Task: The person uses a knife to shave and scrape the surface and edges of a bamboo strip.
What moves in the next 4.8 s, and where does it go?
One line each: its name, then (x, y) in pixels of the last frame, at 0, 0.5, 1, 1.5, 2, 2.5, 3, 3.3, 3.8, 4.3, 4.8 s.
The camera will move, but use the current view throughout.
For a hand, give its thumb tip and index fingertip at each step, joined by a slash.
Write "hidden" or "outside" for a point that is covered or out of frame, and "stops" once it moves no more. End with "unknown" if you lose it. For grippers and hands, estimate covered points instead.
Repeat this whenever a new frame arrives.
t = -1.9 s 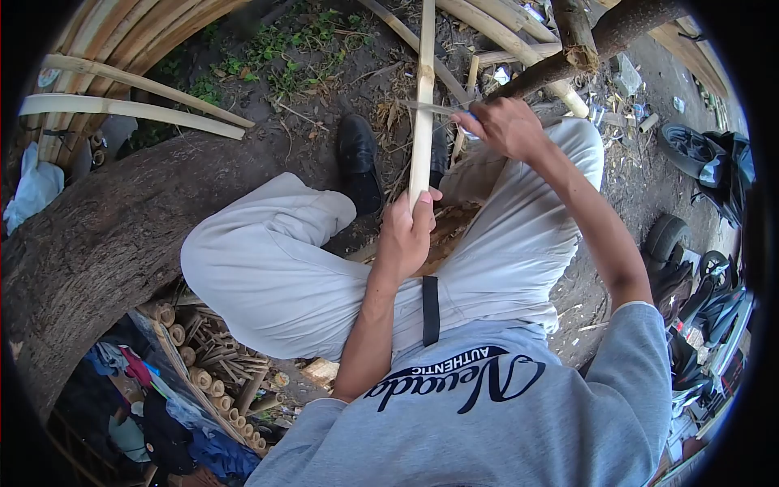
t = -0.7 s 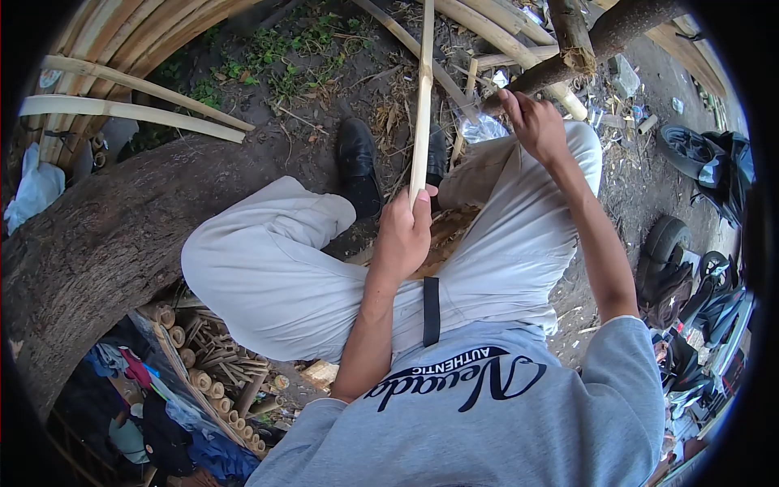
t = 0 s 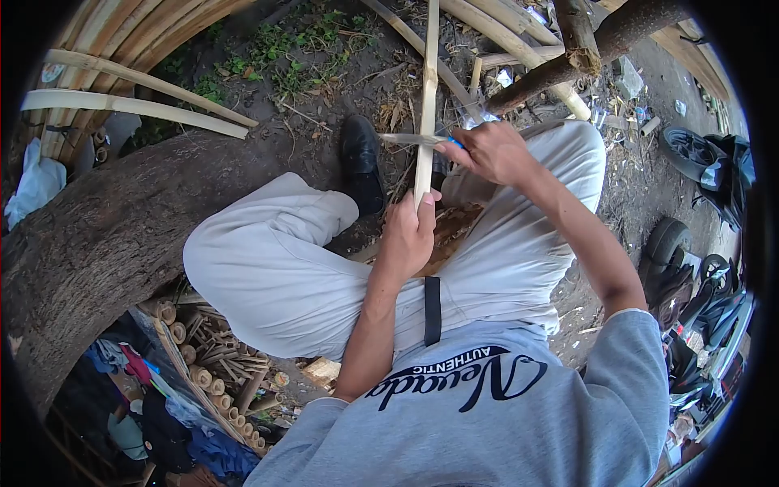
knife with blue handle: (433, 140) (410, 187) (483, 101) (411, 181) (423, 158) (516, 80) (411, 184) (408, 188) (481, 100) (414, 184) (464, 98)
left hand: (431, 196)/(434, 199) (430, 195)/(429, 204) (425, 192)/(432, 200) (431, 186)/(427, 207) (429, 190)/(436, 195) (425, 190)/(437, 193) (429, 191)/(429, 206) (428, 195)/(425, 210) (431, 190)/(438, 196) (430, 189)/(424, 212) (429, 193)/(441, 197)
right hand: (440, 149)/(470, 150) (421, 192)/(454, 186) (493, 100)/(514, 112) (423, 186)/(450, 187) (436, 162)/(457, 158) (516, 81)/(528, 99) (425, 187)/(452, 191) (421, 194)/(448, 194) (490, 104)/(512, 119) (426, 188)/(456, 188) (472, 106)/(495, 114)

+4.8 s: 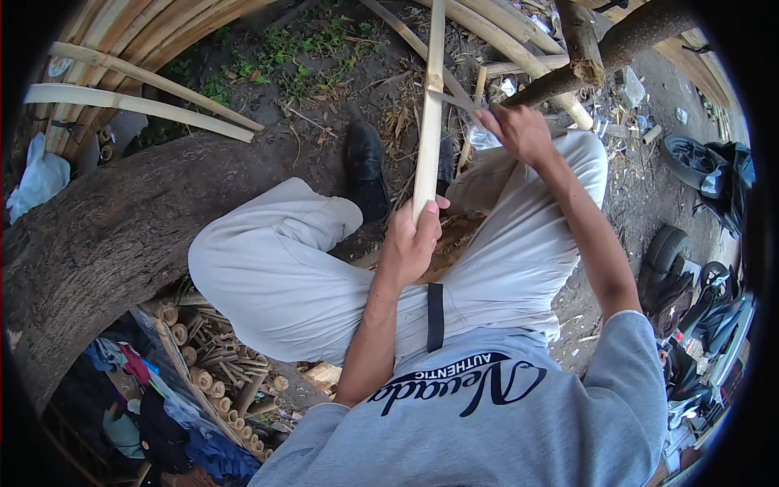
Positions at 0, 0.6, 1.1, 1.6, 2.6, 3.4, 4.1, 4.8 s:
knife with blue handle: (470, 107) (421, 193) (437, 141) (420, 190) (510, 97) (421, 181) (495, 121) (423, 205)
left hand: (435, 201)/(446, 205) (438, 201)/(433, 226) (436, 205)/(444, 215) (437, 196)/(436, 214) (435, 200)/(444, 207) (440, 202)/(442, 218) (440, 196)/(449, 202) (438, 207)/(438, 199)
right hand: (478, 116)/(500, 123) (430, 200)/(454, 199) (444, 153)/(468, 152) (432, 196)/(457, 195) (512, 104)/(529, 120) (426, 191)/(462, 187) (503, 127)/(514, 145) (435, 210)/(458, 209)

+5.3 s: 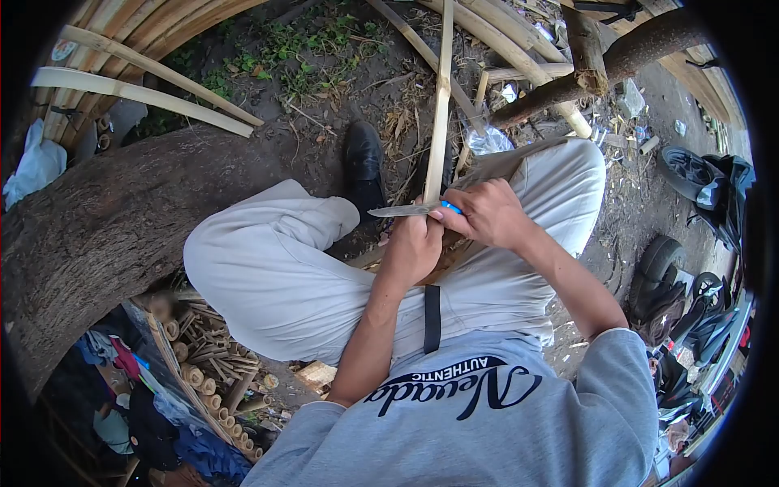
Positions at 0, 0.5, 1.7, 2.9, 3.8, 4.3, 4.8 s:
knife with blue handle: (426, 209) (492, 116) (422, 198) (461, 133) (443, 152) (422, 198) hidden
right hand: (435, 212)/(461, 211) (501, 123)/(521, 137) (432, 203)/(457, 195) (470, 140)/(493, 150) (452, 162)/(477, 162) (433, 203)/(463, 205) (477, 96)/(488, 123)

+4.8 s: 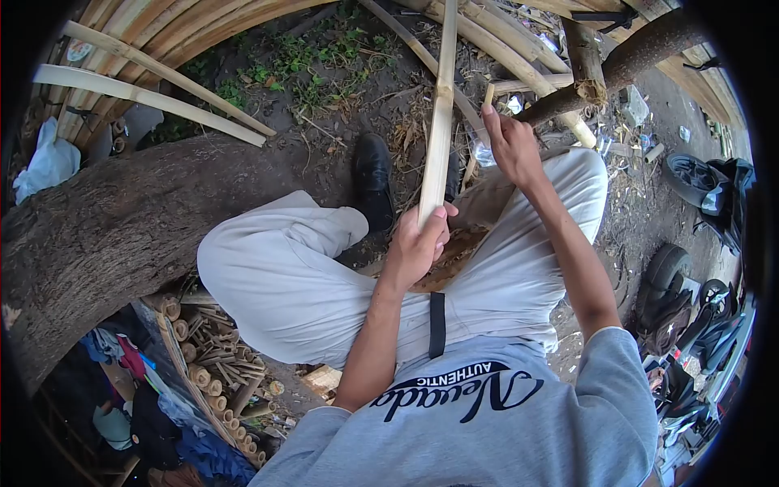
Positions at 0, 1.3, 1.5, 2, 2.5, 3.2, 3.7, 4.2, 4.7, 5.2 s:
long bamboo strip: (443, 112) (452, 113) (455, 115) (449, 125) (448, 130) (444, 139) (446, 136) (443, 137) (441, 138) (426, 133)
knife with blue handle: hidden (458, 146) (492, 167) (454, 224) (445, 238) (442, 244) (437, 253) (436, 272) (438, 255) (426, 299)
left hand: (443, 210)/(454, 218) (431, 128)/(471, 135) (435, 135)/(466, 137) (434, 131)/(455, 152) (442, 136)/(454, 154) (439, 135)/(449, 152) (439, 133)/(448, 152) (438, 132)/(448, 150) (438, 131)/(446, 149) (424, 124)/(429, 140)
right hand: (480, 109)/(492, 135) (457, 156)/(457, 168) (506, 178)/(498, 204) (467, 227)/(475, 248) (457, 241)/(477, 261) (452, 247)/(478, 269) (452, 257)/(468, 273) (451, 262)/(469, 279) (448, 268)/(467, 280) (444, 289)/(453, 294)

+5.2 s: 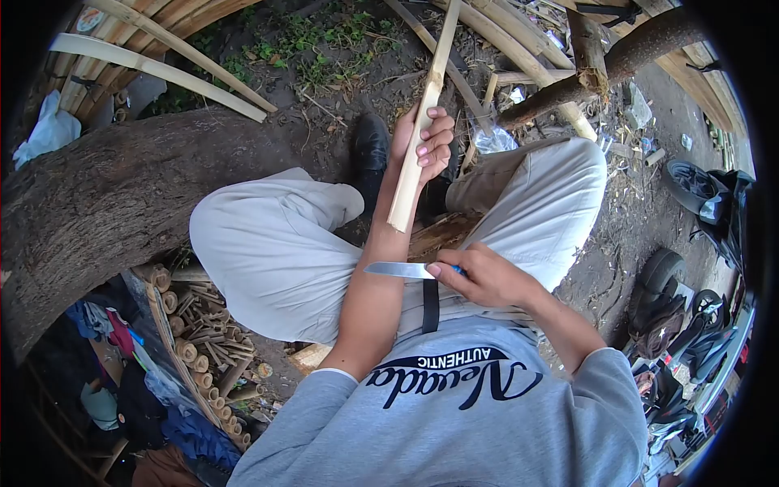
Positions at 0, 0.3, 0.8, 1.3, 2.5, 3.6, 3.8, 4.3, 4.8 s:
long bamboo strip: (427, 107) (444, 110) (436, 111) (438, 114) (440, 110) (435, 109) (438, 112) (449, 115) (453, 114)
knife with blue handle: (420, 270) (456, 178) (451, 198) (450, 204) (431, 194) (409, 265) (444, 192) (459, 189) (459, 186)
left hand: (426, 99)/(430, 113) (442, 107)/(450, 122) (434, 103)/(438, 120) (436, 106)/(442, 123) (440, 110)/(444, 125) (435, 114)/(436, 124) (438, 115)/(439, 126) (442, 106)/(450, 131) (442, 106)/(451, 135)
right hand: (439, 260)/(448, 268) (473, 182)/(474, 203) (462, 203)/(465, 221) (463, 207)/(469, 227) (446, 196)/(454, 213) (426, 263)/(439, 266) (455, 203)/(461, 218) (473, 195)/(482, 215) (472, 194)/(478, 209)

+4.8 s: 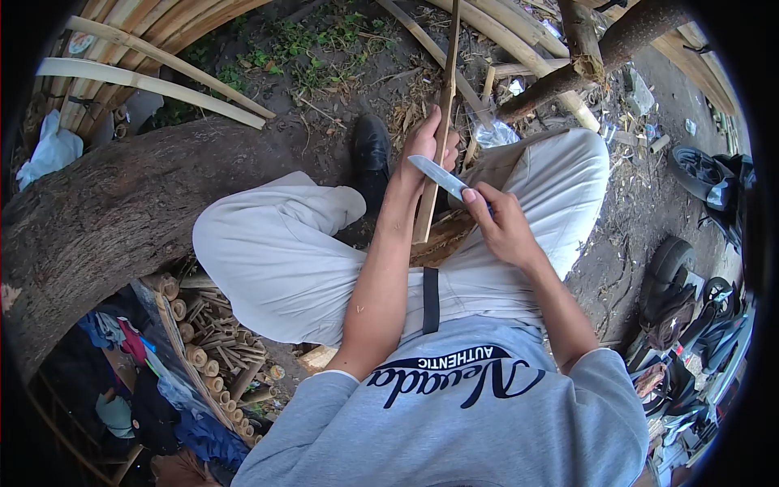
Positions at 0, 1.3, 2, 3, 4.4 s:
long bamboo strip: (446, 112) (441, 112) (431, 109) (428, 112) (413, 109)
knife with blue handle: (454, 185) (436, 237) (429, 183) (397, 297) (463, 233)
left hand: (434, 104)/(444, 133) (436, 102)/(438, 126) (421, 100)/(438, 121) (414, 101)/(432, 123) (404, 96)/(418, 110)
right hand: (467, 192)/(475, 207) (443, 259)/(455, 267) (444, 188)/(457, 203) (410, 307)/(429, 298) (484, 248)/(483, 247)

